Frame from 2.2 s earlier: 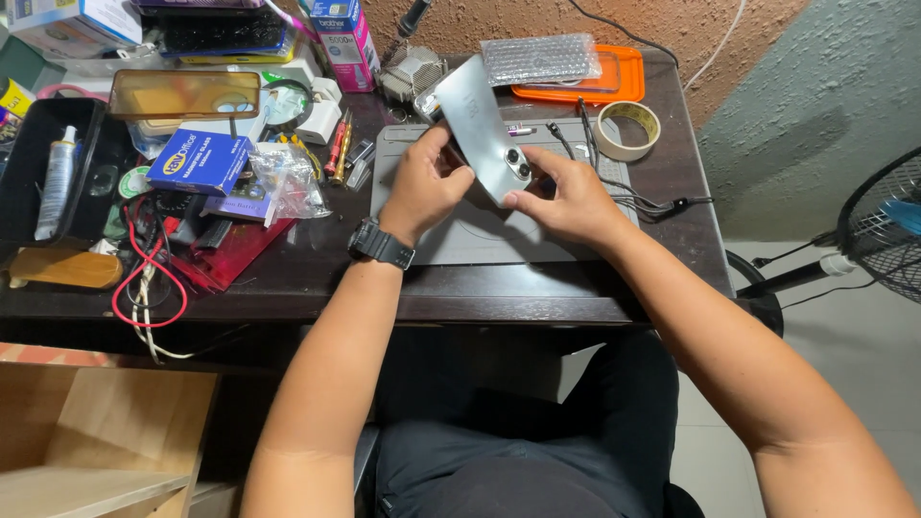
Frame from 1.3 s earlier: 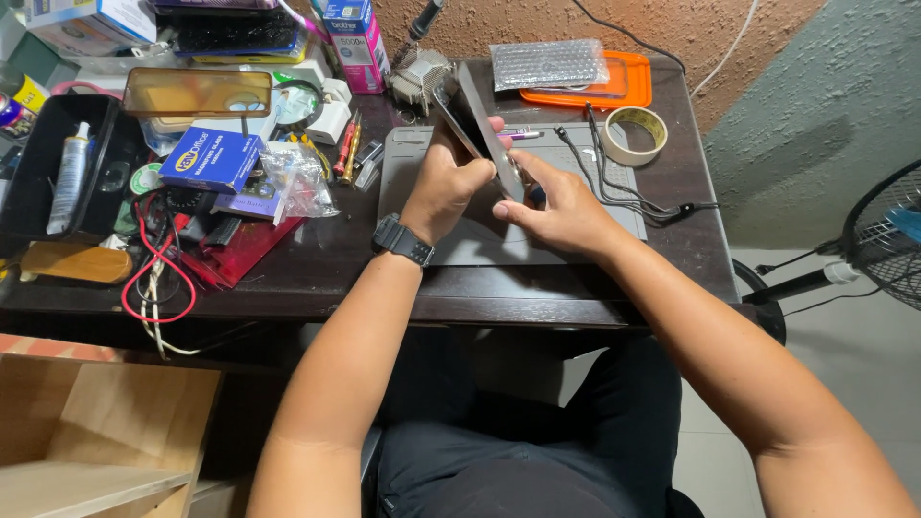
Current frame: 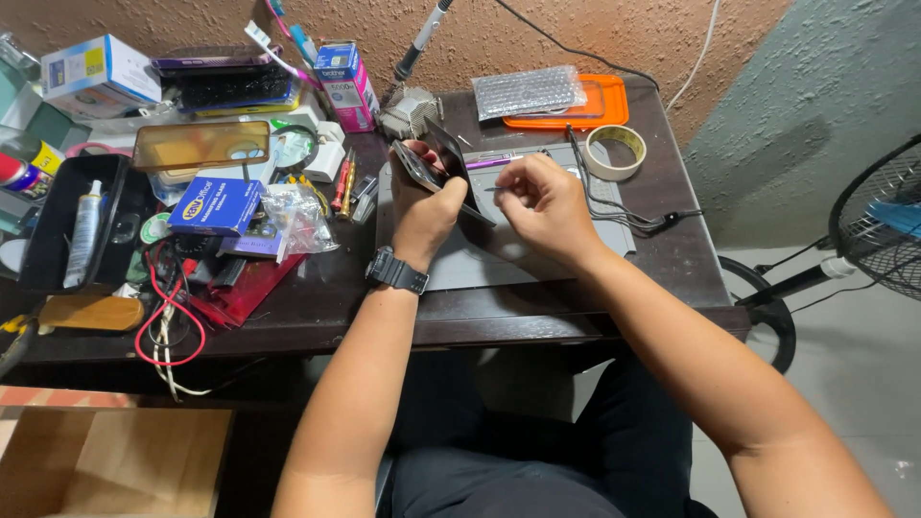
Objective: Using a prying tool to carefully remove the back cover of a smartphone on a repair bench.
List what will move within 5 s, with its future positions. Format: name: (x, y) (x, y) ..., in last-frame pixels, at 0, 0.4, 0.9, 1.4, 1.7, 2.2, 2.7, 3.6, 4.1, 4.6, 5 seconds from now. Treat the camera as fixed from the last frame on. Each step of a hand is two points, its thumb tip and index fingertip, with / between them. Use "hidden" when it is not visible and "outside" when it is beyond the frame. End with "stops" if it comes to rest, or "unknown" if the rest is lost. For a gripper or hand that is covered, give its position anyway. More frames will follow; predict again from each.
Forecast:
silver smartphone with loose back cover: (443, 170) (441, 173) (459, 176) (461, 177) (462, 174) (463, 175) (461, 174) (452, 185) (459, 180) stops
small blue prying tool: (486, 204) (481, 206) (497, 219) (500, 215) (499, 220) (499, 227) (498, 225) (519, 209) (499, 226) stops
left hand: (455, 182)/(427, 150) (457, 179)/(426, 156) (472, 189)/(435, 160) (473, 190)/(437, 164) (475, 190)/(438, 162) (475, 190)/(440, 162) (475, 190)/(438, 161) (470, 199)/(440, 164) (482, 201)/(450, 166) stops
right hand: (502, 192)/(501, 182) (492, 207)/(489, 201) (504, 222)/(509, 219) (509, 222)/(519, 229) (505, 224)/(516, 229) (508, 223)/(516, 230) (511, 228)/(515, 231) (529, 214)/(524, 216) (510, 225)/(518, 231) stops

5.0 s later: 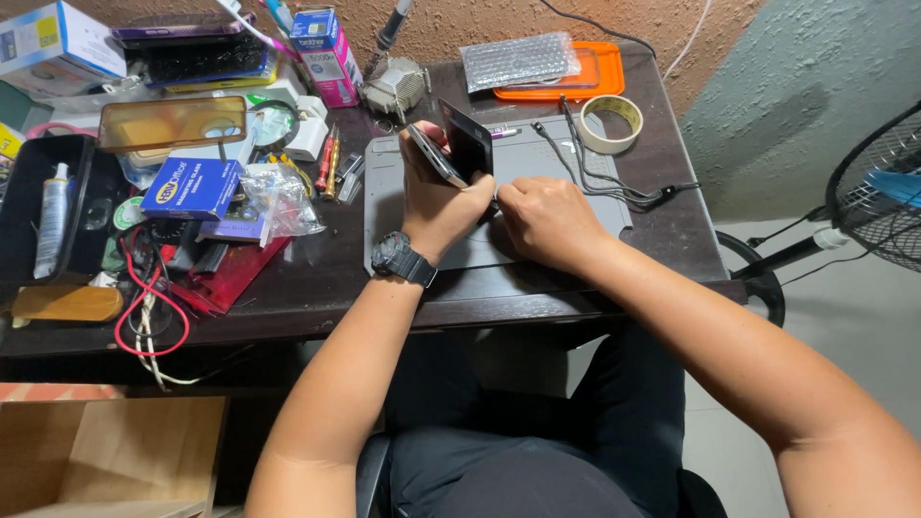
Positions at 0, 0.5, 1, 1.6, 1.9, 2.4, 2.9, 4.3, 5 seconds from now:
silver smartphone with loose back cover: (453, 152) (449, 158) (443, 144) (446, 147) (448, 147) (450, 147) (444, 159) (394, 239) (424, 250)
small blue prying tool: (495, 206) (499, 211) (519, 220) (518, 208) (516, 209) (515, 188) hidden (531, 204) hidden
black multi-lead cable: (622, 191) (622, 191) (622, 191) (622, 191) (622, 191) (622, 191) (622, 191) (622, 191) (577, 143)
left hand: (476, 176)/(439, 137) (469, 174)/(434, 136) (458, 168)/(414, 94) (427, 165)/(412, 88) (430, 160)/(415, 88) (434, 152)/(424, 90) (386, 122)/(421, 98) (372, 277)/(362, 207) (542, 188)/(549, 143)
right hand: (509, 205)/(514, 211) (516, 210)/(518, 215) (522, 213)/(535, 225) (520, 205)/(530, 214) (516, 205)/(525, 213) (523, 194)/(525, 194) (490, 228)/(499, 159) (538, 179)/(529, 150) (606, 163)/(596, 156)

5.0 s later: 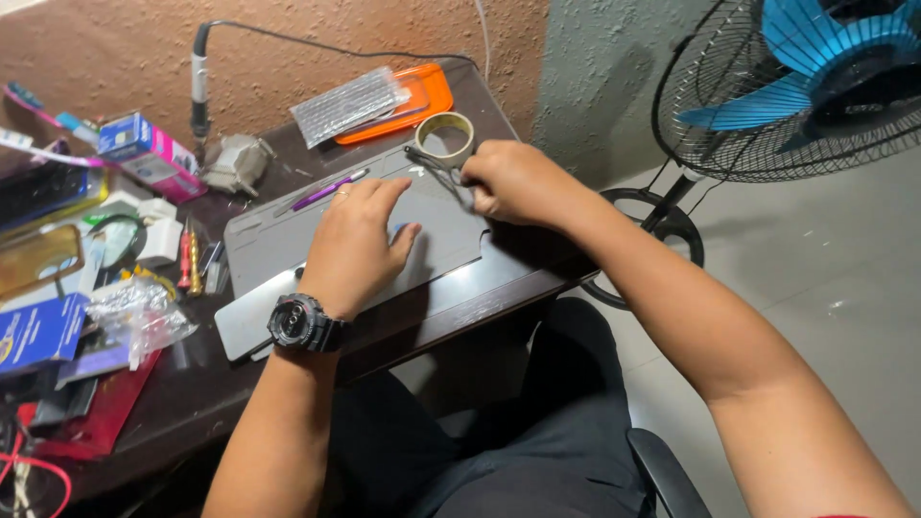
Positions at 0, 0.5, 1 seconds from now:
black multi-lead cable: (449, 174) (596, 208) (558, 244)
left hand: (411, 228)/(409, 183) (424, 203)/(426, 158) (412, 193)/(426, 173)
right hand: (480, 190)/(470, 184) (600, 194)/(594, 183) (571, 219)/(560, 210)

